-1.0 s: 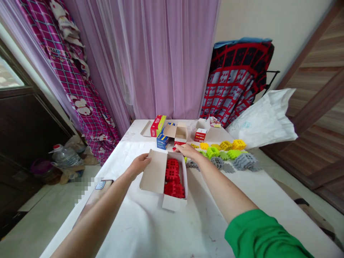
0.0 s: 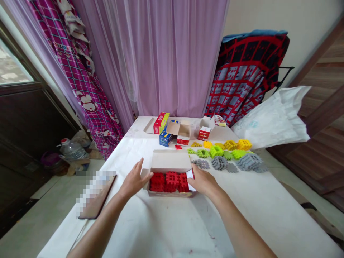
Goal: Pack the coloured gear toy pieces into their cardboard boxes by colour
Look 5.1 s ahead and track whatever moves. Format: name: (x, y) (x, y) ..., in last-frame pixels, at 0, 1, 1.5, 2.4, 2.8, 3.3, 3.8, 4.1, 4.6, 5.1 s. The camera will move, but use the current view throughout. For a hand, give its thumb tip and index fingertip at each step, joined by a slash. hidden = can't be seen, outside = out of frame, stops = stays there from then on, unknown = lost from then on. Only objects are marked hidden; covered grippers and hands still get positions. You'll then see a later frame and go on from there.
dark red cardboard box: (170, 182) (169, 185) (170, 188) (172, 186) (170, 186) (169, 183) (169, 184) (153, 156) (150, 137) (158, 136)
left hand: (152, 172)/(143, 158) (152, 179)/(157, 161) (153, 176)/(153, 170) (164, 185)/(167, 170) (163, 188)/(168, 174) (161, 192)/(169, 174) (160, 192)/(165, 170) (145, 161)/(144, 147) (140, 141)/(129, 136) (148, 139)/(136, 136)
right hand: (191, 178)/(190, 170) (187, 174)/(186, 159) (196, 166)/(185, 166) (182, 188)/(176, 176) (183, 190)/(176, 181) (181, 195)/(175, 181) (181, 190)/(178, 174) (194, 177)/(193, 165) (197, 177)/(194, 169) (199, 176)/(194, 170)

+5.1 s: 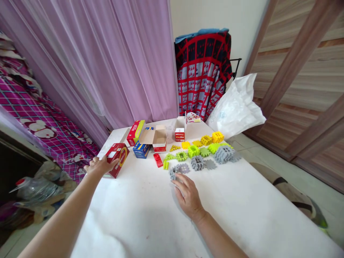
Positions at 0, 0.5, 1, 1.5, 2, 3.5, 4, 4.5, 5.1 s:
long red and green cardboard box: (136, 133) (135, 132) (127, 131) (113, 128) (122, 185) hidden hidden hidden (138, 183)
left hand: (119, 158)/(106, 158) (129, 139)/(125, 137) unknown
right hand: (177, 188)/(172, 182) (177, 188)/(173, 182) (178, 189)/(173, 184) (179, 187)/(173, 183) (182, 187)/(176, 183) (179, 189)/(173, 180) (179, 191)/(176, 180) (182, 189)/(179, 180) (181, 191)/(179, 181)

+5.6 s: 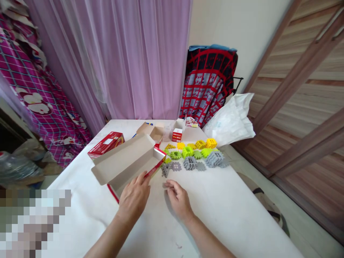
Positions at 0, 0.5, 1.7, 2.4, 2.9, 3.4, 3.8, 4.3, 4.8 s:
long red and green cardboard box: (133, 171) (133, 171) (133, 171) (133, 171) (133, 171) (133, 171) (133, 171) (134, 163) (133, 168)
left hand: (146, 186)/(151, 176) (159, 188)/(168, 181) (160, 189)/(166, 188) (161, 189)/(166, 189) (160, 191)/(167, 189) (159, 191)/(166, 190) (154, 199)/(162, 197) (137, 185)/(138, 172) (134, 195)/(131, 174)
right hand: (168, 189)/(165, 182) (181, 178)/(178, 179) (225, 172)/(229, 167) (224, 167)/(227, 160) (211, 158)/(221, 150) (191, 163)/(190, 156) (171, 171)/(166, 165) (170, 175)/(165, 168) (173, 178)/(168, 172)

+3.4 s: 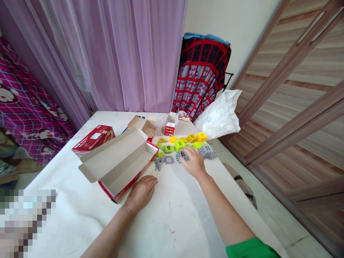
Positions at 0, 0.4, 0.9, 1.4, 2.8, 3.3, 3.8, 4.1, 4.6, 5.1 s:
long red and green cardboard box: (126, 167) (126, 167) (126, 160) (126, 164) (121, 165) (121, 164) (124, 164) (124, 165) (125, 166) (129, 167)
bunch of small grey gear pieces: (159, 163) (159, 163) (160, 165) (163, 169) (132, 165) (121, 185) (127, 181) (131, 179) (131, 180) (130, 183)
left hand: (152, 185)/(159, 183) (148, 193)/(155, 191) (130, 182)/(131, 168) (127, 192)/(124, 170) (120, 189)/(106, 168) (121, 189)/(108, 168) (119, 191)/(121, 179) (121, 192)/(121, 191) (125, 195)/(122, 191) (115, 197)/(112, 201)
right hand: (183, 157)/(182, 150) (164, 165)/(159, 160) (163, 169)/(158, 162) (165, 172)/(160, 166) (139, 168)/(131, 165) (126, 188)/(119, 186) (134, 172)/(130, 170) (140, 171)/(136, 169) (142, 175)/(135, 170) (144, 175)/(142, 173)

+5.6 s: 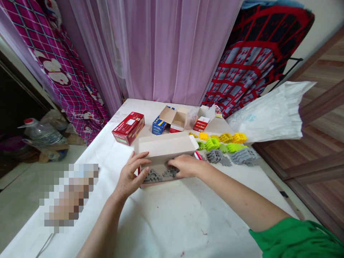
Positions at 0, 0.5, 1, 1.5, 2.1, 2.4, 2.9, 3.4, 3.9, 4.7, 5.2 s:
long red and green cardboard box: (167, 161) (172, 162) (172, 162) (173, 162) (170, 165) (170, 163) (162, 166) (162, 167) (165, 166) (163, 164) (167, 163)
bunch of small grey gear pieces: (162, 174) (169, 175) (170, 174) (154, 177) (161, 176) (162, 175) (167, 175) stops
flat grey square gear piece: hidden hidden hidden hidden hidden hidden (202, 156) (201, 158) (210, 155) (185, 164) (187, 164)
left hand: (147, 167)/(149, 164) (152, 170)/(156, 157) (151, 167)/(155, 158) (149, 166)/(154, 156) (150, 167)/(155, 158) (149, 167)/(154, 159) (139, 168)/(144, 160) (135, 168)/(142, 162) (138, 171)/(145, 164) (147, 175)/(152, 168) (148, 176)/(153, 169)
right hand: (177, 177)/(170, 169) (186, 174)/(181, 168) (190, 171)/(186, 170) (159, 179)/(157, 174) (175, 178)/(173, 172) (177, 174)/(174, 167) (200, 166)/(195, 165) (202, 160)/(201, 156) (206, 158)/(209, 152) (185, 168)/(187, 161) (223, 146)/(223, 147)

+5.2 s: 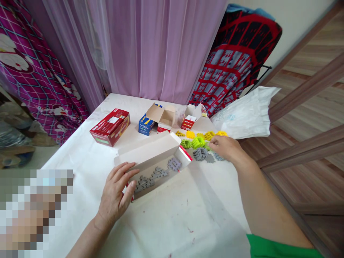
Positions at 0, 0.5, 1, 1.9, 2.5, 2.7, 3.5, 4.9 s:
grey square gear piece: (199, 154) (199, 153) (199, 153) (174, 163) (174, 164) (176, 164) (178, 164) hidden
grey square gear piece: hidden hidden hidden (201, 155) (201, 155) (201, 155) hidden (162, 173)
left hand: (133, 181)/(139, 172) (133, 181)/(139, 173) (133, 181)/(139, 172) (135, 182)/(140, 173) (138, 183)/(143, 175) (139, 184)/(144, 178) stops
right hand: (208, 145)/(208, 146) (196, 151)/(205, 147) (197, 153)/(204, 149) (176, 167)/(178, 160) (175, 168)/(177, 157) (177, 163)/(180, 157) unknown

